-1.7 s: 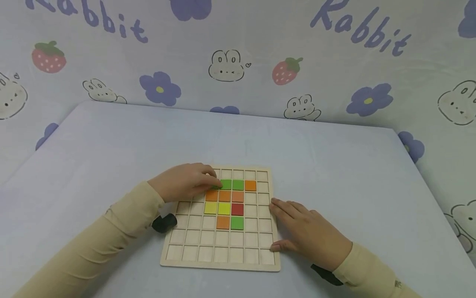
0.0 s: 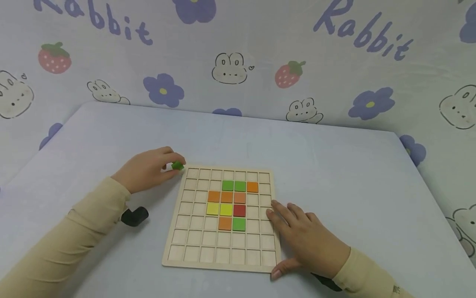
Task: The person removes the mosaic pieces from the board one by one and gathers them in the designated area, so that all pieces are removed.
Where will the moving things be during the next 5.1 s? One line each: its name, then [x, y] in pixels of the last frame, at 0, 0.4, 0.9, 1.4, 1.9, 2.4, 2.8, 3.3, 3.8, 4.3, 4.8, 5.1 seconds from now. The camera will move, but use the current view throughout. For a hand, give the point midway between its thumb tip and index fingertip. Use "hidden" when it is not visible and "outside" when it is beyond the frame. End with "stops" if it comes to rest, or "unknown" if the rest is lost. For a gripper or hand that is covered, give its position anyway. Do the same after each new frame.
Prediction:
green square tile: [178, 166] [163, 166] [148, 169] stops
left hand: [191, 168] [177, 166] [163, 170] [161, 170] [164, 170] [192, 167] [213, 171] [233, 180] [236, 183] stops

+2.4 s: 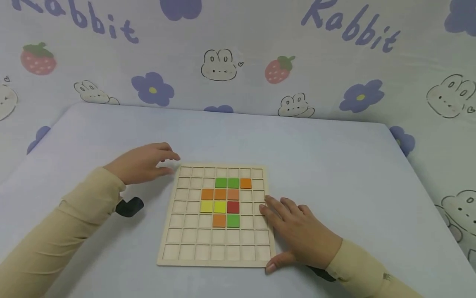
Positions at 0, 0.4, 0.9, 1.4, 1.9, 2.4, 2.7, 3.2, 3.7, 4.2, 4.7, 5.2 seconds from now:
green square tile: [221, 183] [221, 183] [221, 183] [221, 183] [222, 183] [219, 181] [219, 180] [198, 173] [168, 168] [158, 168] stops
left hand: [185, 166] [206, 169] [227, 177] [230, 181] [229, 183] [228, 182] [229, 180] [210, 175] [181, 167] [170, 168] stops

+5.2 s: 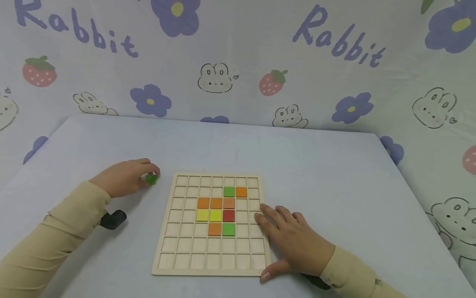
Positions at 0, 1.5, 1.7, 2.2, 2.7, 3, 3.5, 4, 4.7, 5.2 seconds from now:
green square tile: [229, 192] [229, 190] [229, 190] [228, 190] [217, 181] [200, 175] [169, 177] [166, 178] stops
left hand: [166, 179] [239, 190] [239, 190] [238, 193] [227, 184] [211, 176] [181, 177] [179, 178] [223, 170] [249, 189]

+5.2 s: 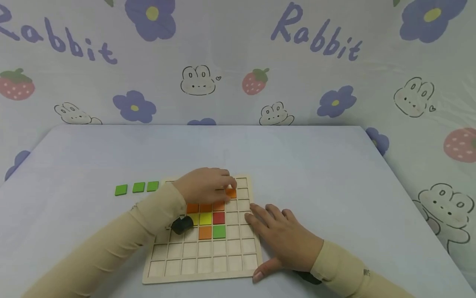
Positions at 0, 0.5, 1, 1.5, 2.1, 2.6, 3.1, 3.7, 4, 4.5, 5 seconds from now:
orange square tile: [231, 194] [231, 193] [231, 192] [207, 180] [111, 185] [106, 191] [104, 191] stops
left hand: [238, 189] [239, 191] [239, 192] [217, 183] [130, 185] [123, 189] [123, 189] [168, 184] [204, 201] [206, 202] [204, 204]

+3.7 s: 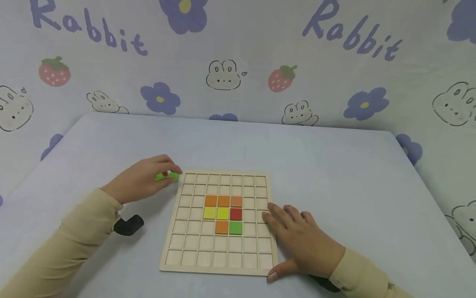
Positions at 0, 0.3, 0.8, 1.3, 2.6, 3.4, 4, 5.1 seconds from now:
orange square tile: [210, 200] [210, 200] [213, 200] [211, 202] [171, 189] [170, 192] hidden hidden
left hand: [188, 176] [223, 195] [224, 197] [222, 199] [186, 191] [181, 191] [217, 208] [217, 209]

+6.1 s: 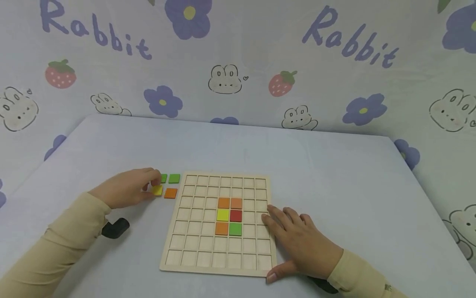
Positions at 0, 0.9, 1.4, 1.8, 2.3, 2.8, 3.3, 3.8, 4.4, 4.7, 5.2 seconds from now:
orange square tile: [224, 203] [224, 203] [224, 203] [224, 201] [223, 204] [211, 197] [150, 187] [137, 192] stops
left hand: [168, 189] [176, 188] [229, 197] [234, 201] [232, 203] [220, 198] [162, 189] [153, 193] [160, 189] [195, 189] [245, 200]

